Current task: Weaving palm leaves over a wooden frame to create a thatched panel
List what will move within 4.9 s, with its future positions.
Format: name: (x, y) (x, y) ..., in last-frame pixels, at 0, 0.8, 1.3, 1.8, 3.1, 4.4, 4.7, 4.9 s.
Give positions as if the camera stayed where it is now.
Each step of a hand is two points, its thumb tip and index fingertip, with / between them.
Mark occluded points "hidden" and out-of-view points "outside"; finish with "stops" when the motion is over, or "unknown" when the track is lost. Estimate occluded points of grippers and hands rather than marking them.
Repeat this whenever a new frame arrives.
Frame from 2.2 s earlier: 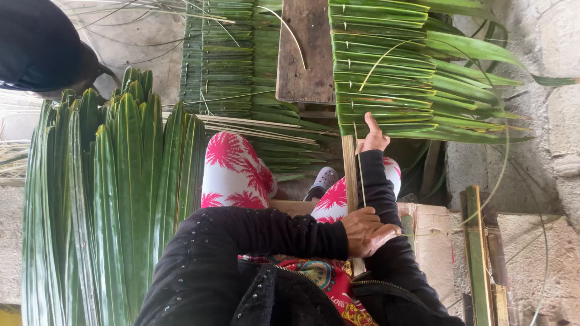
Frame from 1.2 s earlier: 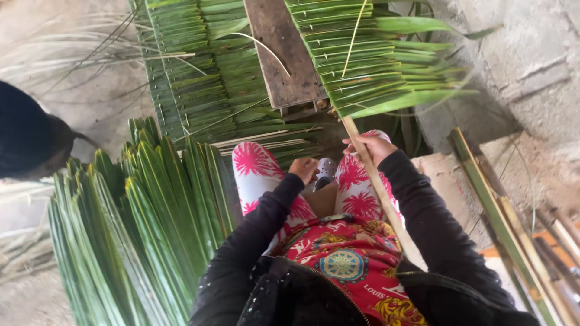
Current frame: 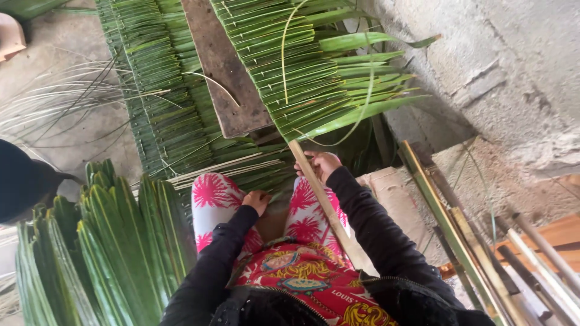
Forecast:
palm thatch panel on bamboo slat: (295, 68) (279, 73) (276, 70) (285, 79) (255, 97) (249, 101) stops
left hand: (273, 196)/(268, 196) (364, 218)/(350, 201) (330, 202)/(315, 214) (276, 130)/(272, 135) (167, 242)/(166, 242) (174, 239)/(157, 247) (178, 238)/(160, 247) (164, 243)/(151, 252)
right hand: (314, 165)/(306, 151) (312, 152)/(303, 159) (308, 151)/(306, 157) (317, 150)/(314, 157) (305, 144)/(302, 147) (315, 160)/(316, 157) stops

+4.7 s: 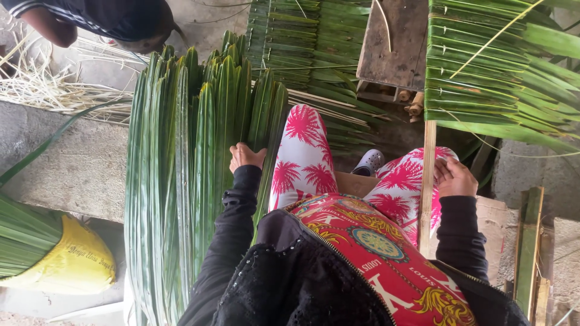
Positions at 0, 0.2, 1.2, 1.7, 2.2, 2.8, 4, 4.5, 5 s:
long green palm leaf: hidden hidden (322, 158) (322, 161) (323, 162) (321, 164) (298, 161) (311, 155) (317, 156)
long green palm leaf: hidden hidden hidden hidden hidden hidden (251, 114) (283, 141) (281, 154)
left hand: (265, 151)/(245, 149) (255, 149)/(240, 150) (270, 139)/(256, 134) (248, 146)/(232, 142) (247, 146)/(237, 145) (248, 144)/(237, 146) (243, 116)/(250, 103) (308, 130)/(321, 121) (317, 141)/(329, 132)
right hand: (450, 159)/(450, 157) (452, 163)/(453, 159) (337, 140)/(329, 138) (343, 142)/(333, 135) (344, 143)/(334, 137) (344, 144)/(333, 137) (350, 137)/(341, 126) (352, 138)/(344, 140) (349, 141)/(345, 152)

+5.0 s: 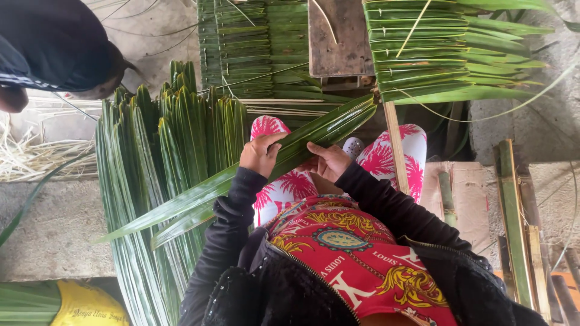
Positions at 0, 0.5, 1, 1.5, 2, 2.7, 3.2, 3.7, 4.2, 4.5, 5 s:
palm thatch panel on bamboo slat: (428, 50) (428, 50) (424, 38) (426, 31) (421, 26) (422, 45) stops
long green palm leaf: (281, 163) (278, 167) (246, 166) (245, 167) (248, 165) (283, 166) (277, 165) (279, 165) (309, 129) (346, 119) (344, 119)
long green palm leaf: (245, 170) (250, 176) (227, 174) (221, 170) (231, 148) (256, 162) (254, 161) (254, 161) (286, 125) (313, 118) (311, 117)
left hand: (278, 148)/(286, 137) (289, 154)/(289, 140) (265, 144)/(263, 131) (262, 146)/(261, 132) (288, 132)/(291, 118) (293, 150)/(295, 136) (293, 145)/(295, 130) (296, 146)/(298, 132) (355, 126)/(356, 106) (367, 128)/(374, 103) (372, 126)/(379, 102)
right hand: (307, 141)/(306, 152) (319, 160)/(317, 158) (378, 136)/(395, 121) (378, 125)/(391, 111) (370, 123)/(387, 102) (336, 148)/(329, 127) (328, 143)/(326, 136) (337, 128)/(332, 131) (407, 106)/(391, 113) (433, 99)/(420, 106) (420, 101)/(412, 109)

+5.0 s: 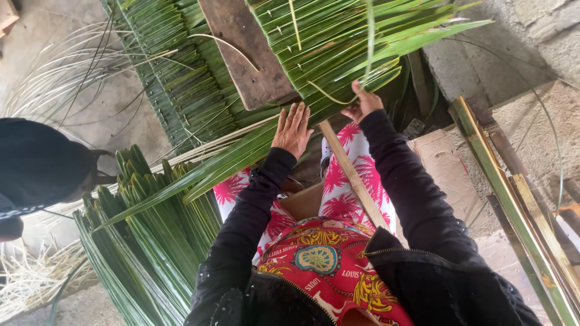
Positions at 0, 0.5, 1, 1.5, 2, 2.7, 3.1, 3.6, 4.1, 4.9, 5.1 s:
long green palm leaf: (290, 131) (291, 124) (294, 120) (344, 97) (362, 92) (367, 81) (370, 79) (367, 79) (368, 79) (372, 88) (374, 90)
long green palm leaf: (258, 143) (261, 138) (262, 141) (330, 102) (385, 84) (408, 54) (404, 47) (403, 46) (400, 49) (398, 78) (404, 80)
left hand: (314, 129)/(308, 106) (316, 124)/(309, 104) (305, 113)/(300, 114) (317, 98)/(307, 110) (315, 97)/(311, 105) (313, 94)/(309, 99) (314, 93)/(307, 100) (313, 93)/(307, 102) stops
right hand: (354, 82)/(354, 91) (325, 94)/(335, 98) (328, 94)/(338, 98) (328, 94)/(341, 100) (330, 96)/(341, 113) (363, 69)/(370, 76) (357, 64)/(361, 81) (358, 67)/(359, 80) (358, 66)/(363, 80) (364, 78)/(371, 88) (363, 81)/(367, 94)

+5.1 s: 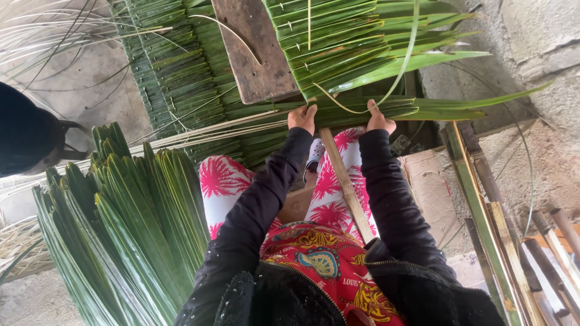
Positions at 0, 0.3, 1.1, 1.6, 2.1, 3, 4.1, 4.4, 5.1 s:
long green palm leaf: (381, 110) (380, 113) (379, 112) (378, 99) (373, 100) (369, 102) (380, 104) stops
long green palm leaf: (412, 106) (413, 107) (411, 107) (402, 91) (401, 87) (404, 85) (416, 88) (411, 81) (414, 86)
thin pale stitching strip: (414, 36) (414, 36) (414, 36) (414, 36) (414, 36) (414, 36) (291, 63) (290, 137) (406, 165)
left hand: (316, 105)/(311, 106) (314, 104)/(312, 108) (306, 105)/(305, 107) (305, 104)/(309, 110) (317, 96)/(303, 104) (312, 100)/(305, 102) (307, 54)/(305, 53) (309, 90)/(307, 91) (316, 101)/(312, 101)
right hand: (371, 99)/(373, 113) (370, 98)/(373, 114) (370, 96)/(377, 112) (367, 81)/(384, 99) (360, 84)/(368, 101) (327, 96)/(330, 107) (333, 103)/(334, 114) (329, 100)/(335, 114) (328, 103)/(335, 114)

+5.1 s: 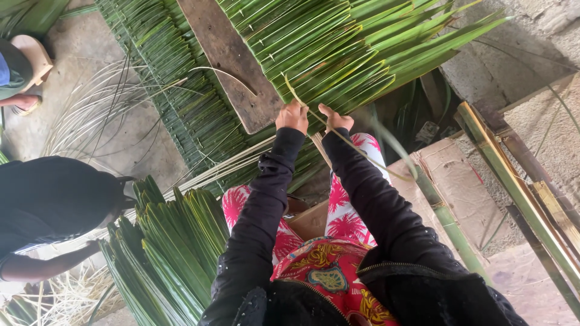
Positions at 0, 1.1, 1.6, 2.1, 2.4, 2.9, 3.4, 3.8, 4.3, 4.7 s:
thin pale stitching strip: (399, 154) (417, 141) (402, 139) (392, 152) (393, 156) (394, 154) (396, 153) (390, 152) (391, 139) (279, 114)
left hand: (306, 109)/(302, 111) (310, 127)/(312, 124) (289, 134)/(299, 129) (313, 132)/(316, 132) (314, 130)/(316, 133) (316, 129)/(318, 132) (315, 132)/(316, 128) (317, 122)/(311, 119) (288, 108)/(292, 106) (219, 69)/(225, 65)
right hand: (320, 107)/(332, 116) (325, 105)/(340, 113) (324, 103)/(335, 108) (319, 107)/(329, 109) (319, 106)/(330, 110) (316, 111)/(330, 110) (317, 108)/(329, 109) (335, 104)/(334, 109) (322, 101)/(336, 110) (326, 103)/(343, 109)

